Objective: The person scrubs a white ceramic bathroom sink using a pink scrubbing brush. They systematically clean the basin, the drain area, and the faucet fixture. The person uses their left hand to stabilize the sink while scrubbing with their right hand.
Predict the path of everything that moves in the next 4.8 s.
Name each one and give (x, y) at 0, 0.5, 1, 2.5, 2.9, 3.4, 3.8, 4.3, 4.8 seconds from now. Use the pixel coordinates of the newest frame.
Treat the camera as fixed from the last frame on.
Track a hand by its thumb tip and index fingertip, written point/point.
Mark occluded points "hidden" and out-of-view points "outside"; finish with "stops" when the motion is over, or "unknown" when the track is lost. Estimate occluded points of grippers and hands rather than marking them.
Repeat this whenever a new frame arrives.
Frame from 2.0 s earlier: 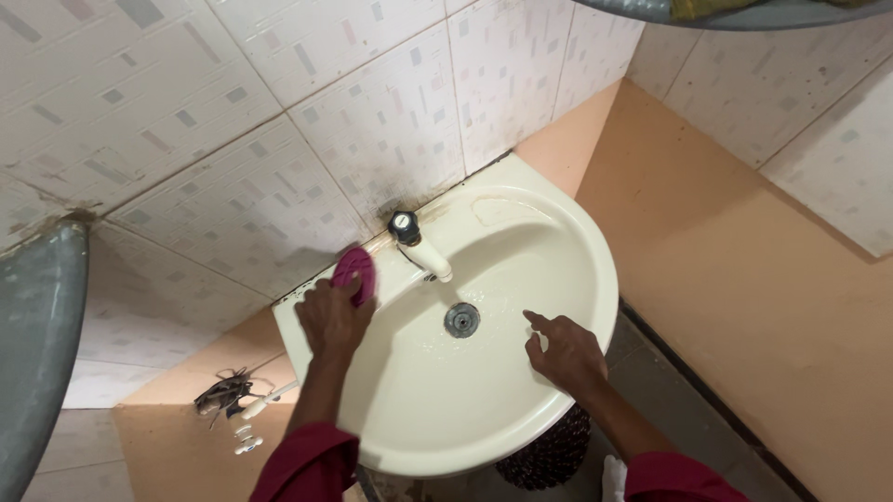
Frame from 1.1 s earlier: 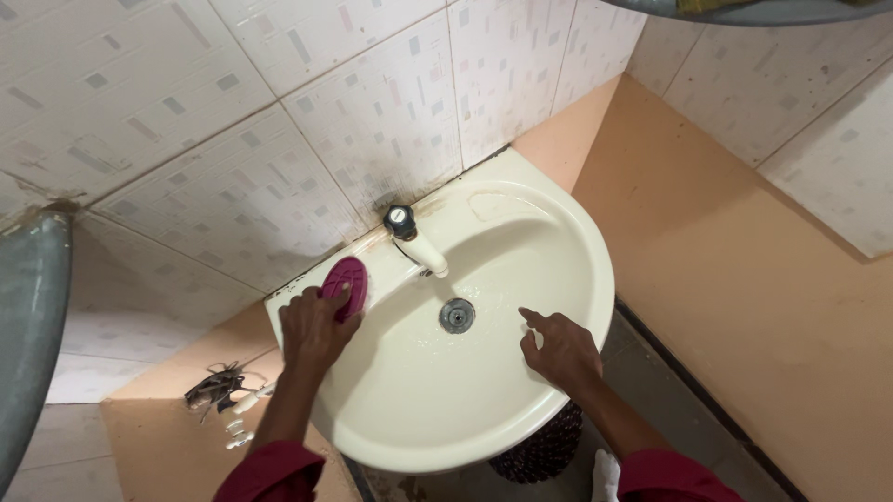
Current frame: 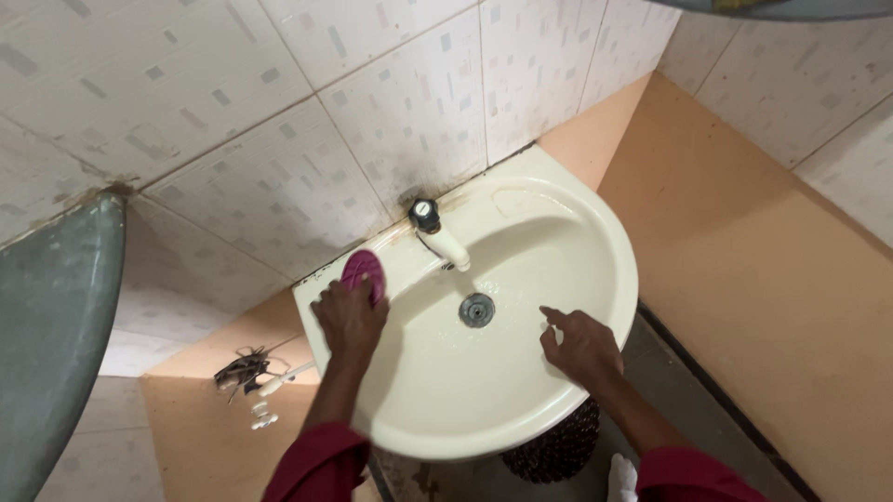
pink oval scrubbing brush: (361, 284) (366, 333) (369, 333) (438, 303) (403, 321) (473, 331) (499, 345) (563, 353) (570, 304)
left hand: (382, 303)/(365, 283) (390, 354)/(371, 331) (376, 357)/(373, 325) (440, 331)/(443, 322) (404, 349)/(412, 341) (475, 346)/(460, 316) (492, 378)/(478, 342) (560, 387)/(545, 381) (451, 408)/(400, 449)
right hand: (547, 329)/(545, 308) (550, 331)/(546, 310) (549, 330)/(547, 312) (549, 335)/(544, 314) (549, 334)/(545, 313) (545, 327)/(548, 302) (541, 310)/(536, 308) (578, 302)/(546, 335) (582, 271)/(554, 278)

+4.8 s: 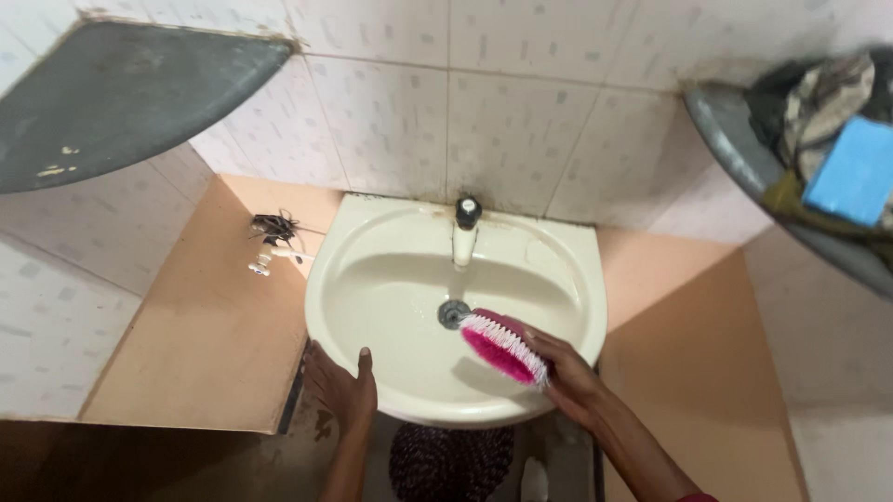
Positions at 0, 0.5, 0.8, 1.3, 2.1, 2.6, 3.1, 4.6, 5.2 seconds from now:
pink oval scrubbing brush: (505, 349) (536, 253) (538, 267) (492, 285) (492, 279) (494, 295) (548, 321) (453, 322) (419, 331)
left hand: (368, 347)/(313, 340) (350, 349)/(303, 356) (351, 351)/(301, 357) (347, 345)/(299, 342) (342, 344)/(298, 343) (343, 345)/(298, 340) stops
right hand: (531, 332)/(512, 324) (539, 281)/(528, 253) (545, 292)/(531, 260) (517, 303)/(493, 286) (520, 290)/(491, 279) (504, 317)/(489, 305) (537, 344)/(532, 340) (468, 336)/(459, 326) (433, 353)/(419, 316)

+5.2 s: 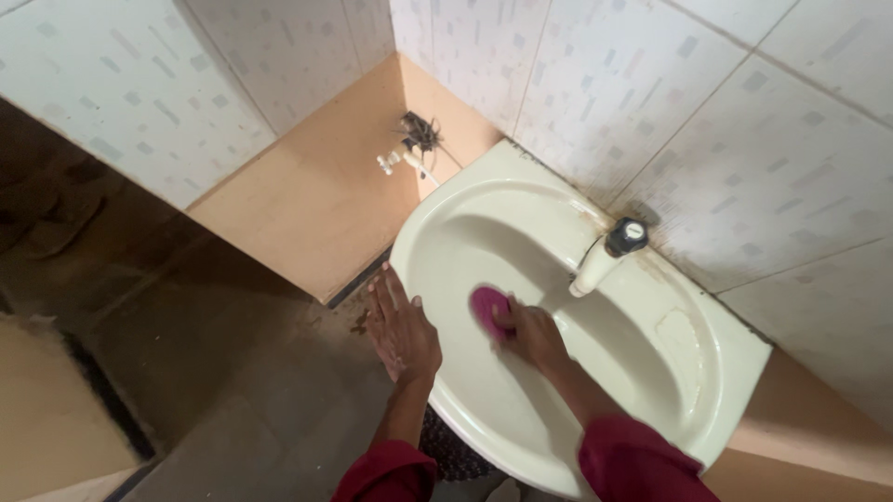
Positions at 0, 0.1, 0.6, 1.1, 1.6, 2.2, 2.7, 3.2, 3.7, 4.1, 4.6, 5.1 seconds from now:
pink oval scrubbing brush: (494, 315) (486, 293) (467, 316) (515, 391) (540, 418) (550, 431) (532, 413) (468, 370) (465, 376) (600, 441) (650, 412) (648, 407)
left hand: (415, 297)/(384, 265) (415, 300)/(383, 266) (421, 290)/(384, 266) (402, 288)/(373, 262) (395, 295)/(370, 267) (391, 298)/(367, 268) (383, 302)/(366, 267) (394, 296)/(366, 264) (399, 291)/(369, 265) (407, 293)/(373, 267) (410, 293)/(372, 269) (413, 288)/(375, 264)
right hand: (496, 346)/(501, 300) (486, 331)/(491, 291) (471, 328)/(475, 330) (525, 421)/(513, 382) (557, 448)/(534, 422) (564, 460)/(533, 427) (558, 450)/(528, 418) (483, 405)/(473, 377) (484, 413)/(472, 374) (630, 472)/(589, 443) (645, 435)/(632, 416) (627, 426)/(628, 415)

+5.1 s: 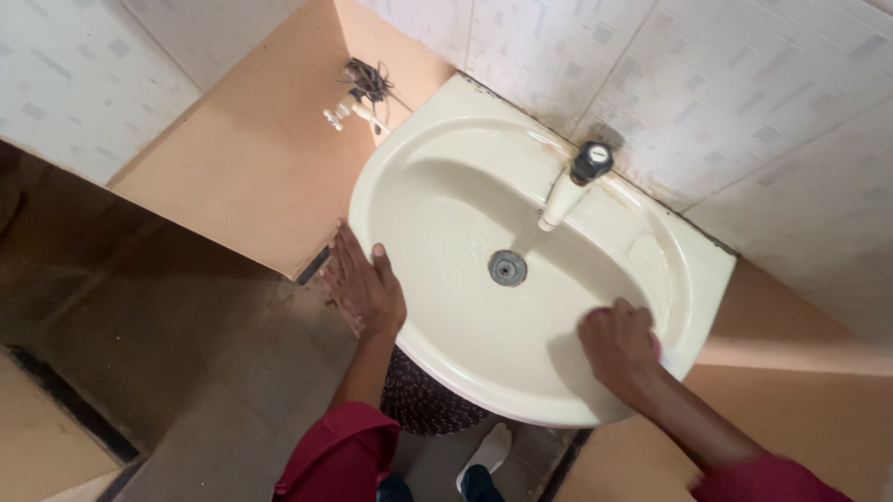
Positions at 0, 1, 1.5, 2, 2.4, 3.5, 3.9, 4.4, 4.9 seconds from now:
pink oval scrubbing brush: (624, 333) (655, 277) (644, 222) (632, 210) (643, 234) (664, 283) (712, 259) (684, 246) (662, 253)
right hand: (605, 353)/(605, 344) (650, 319)/(662, 266) (641, 258)/(648, 220) (619, 244)/(634, 207) (631, 270)/(642, 232) (653, 316)/(673, 290) (691, 282)/(723, 260) (669, 282)/(682, 263) (651, 271)/(656, 261)

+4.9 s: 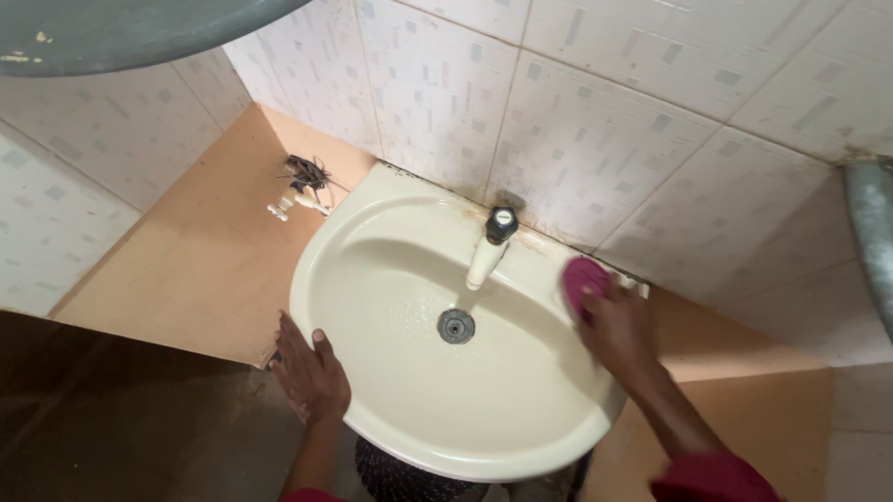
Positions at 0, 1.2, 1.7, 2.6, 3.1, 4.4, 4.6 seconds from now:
pink oval scrubbing brush: (587, 293) (564, 270) (574, 297) (538, 262) (537, 249) (534, 255) (541, 276)
right hand: (581, 311)/(584, 300) (551, 291)/(558, 276) (562, 331)/(572, 308) (539, 292)/(544, 264) (531, 282)/(533, 256) (524, 284)/(539, 264) (539, 305)/(546, 283)

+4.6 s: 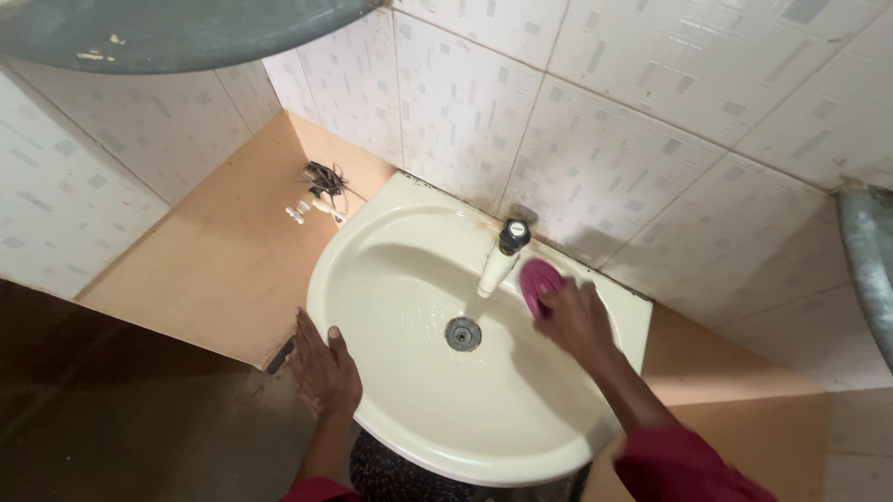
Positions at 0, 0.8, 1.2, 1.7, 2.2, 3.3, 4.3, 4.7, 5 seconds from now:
pink oval scrubbing brush: (544, 291) (592, 358) (636, 405) (616, 397) (646, 317) (630, 307) (604, 295) (634, 406) (642, 317)
left hand: (334, 326)/(297, 310) (379, 347)/(339, 314) (428, 373)/(412, 328) (430, 363)/(415, 318) (427, 367)/(414, 322) (424, 366)/(412, 322) stops
right hand: (542, 318)/(549, 299) (586, 380)/(596, 360) (614, 429)/(636, 396) (599, 411)/(629, 396) (628, 341)/(647, 319) (623, 332)/(628, 308) (601, 312)/(600, 297) (615, 436)/(636, 408) (623, 341)/(641, 317)

